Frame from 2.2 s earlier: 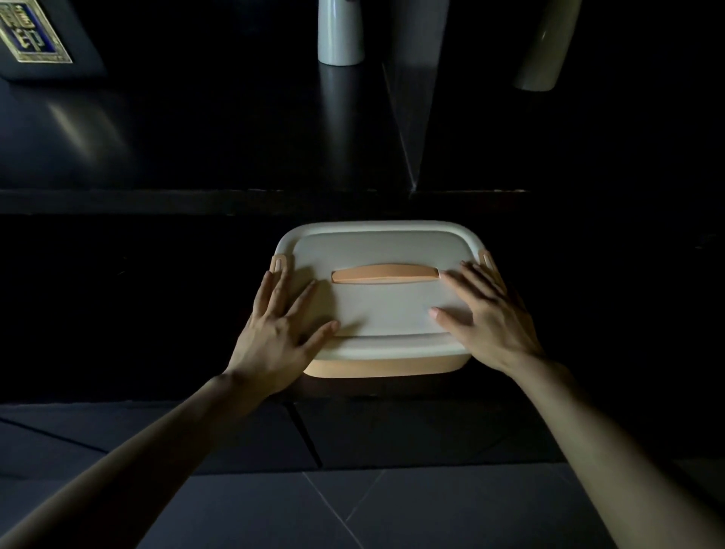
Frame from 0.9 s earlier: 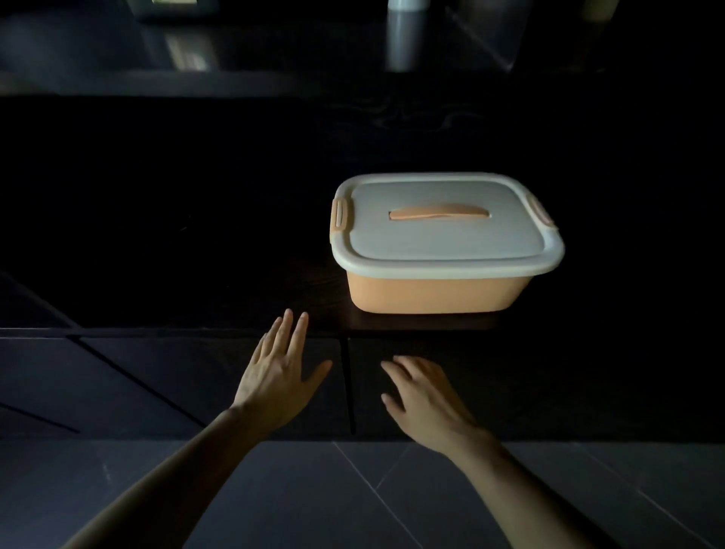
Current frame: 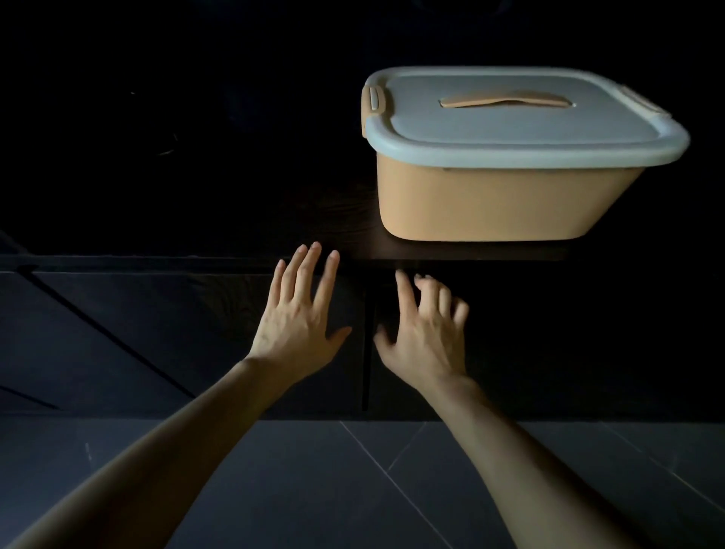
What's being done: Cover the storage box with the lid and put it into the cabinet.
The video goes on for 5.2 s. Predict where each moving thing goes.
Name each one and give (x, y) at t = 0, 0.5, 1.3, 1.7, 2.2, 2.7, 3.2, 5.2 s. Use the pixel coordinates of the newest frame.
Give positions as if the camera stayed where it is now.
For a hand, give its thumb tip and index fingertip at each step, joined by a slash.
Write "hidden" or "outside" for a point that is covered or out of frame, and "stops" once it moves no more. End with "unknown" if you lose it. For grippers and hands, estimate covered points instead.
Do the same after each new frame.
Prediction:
orange storage box with white lid: (512, 154) (512, 154) (512, 154) (512, 154) (512, 154) (504, 145) (512, 177) (455, 368)
black cabinet door: (504, 342) (547, 382) outside (587, 442) stops
left hand: (349, 329)/(329, 251) (366, 361)/(353, 280) (476, 345)/(461, 245) (471, 250)/(435, 130) (447, 116)/(396, 42) (452, 127)/(386, 83) (460, 157)/(371, 113) (435, 380)/(401, 343)
right hand: (377, 329)/(404, 276) (406, 360)/(440, 346) (650, 457)/outside (612, 224)/(688, 151) (567, 111)/(624, 69) (548, 112)/(609, 86) (560, 158)/(644, 108) (481, 357)/(500, 350)

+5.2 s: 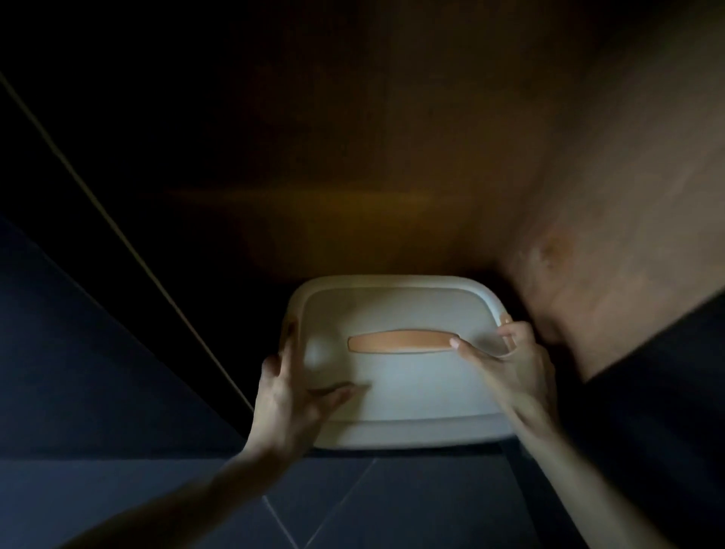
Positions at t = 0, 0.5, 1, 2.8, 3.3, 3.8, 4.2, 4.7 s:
orange storage box with white lid: (402, 362) (390, 360) (388, 360) (405, 310) stops
black cabinet door: (651, 419) (651, 419) (651, 419) (651, 419) (651, 419) outside (573, 455) (510, 355)
right hand: (453, 340)/(492, 329) (430, 342)/(464, 327) (403, 397)/(421, 355) unknown

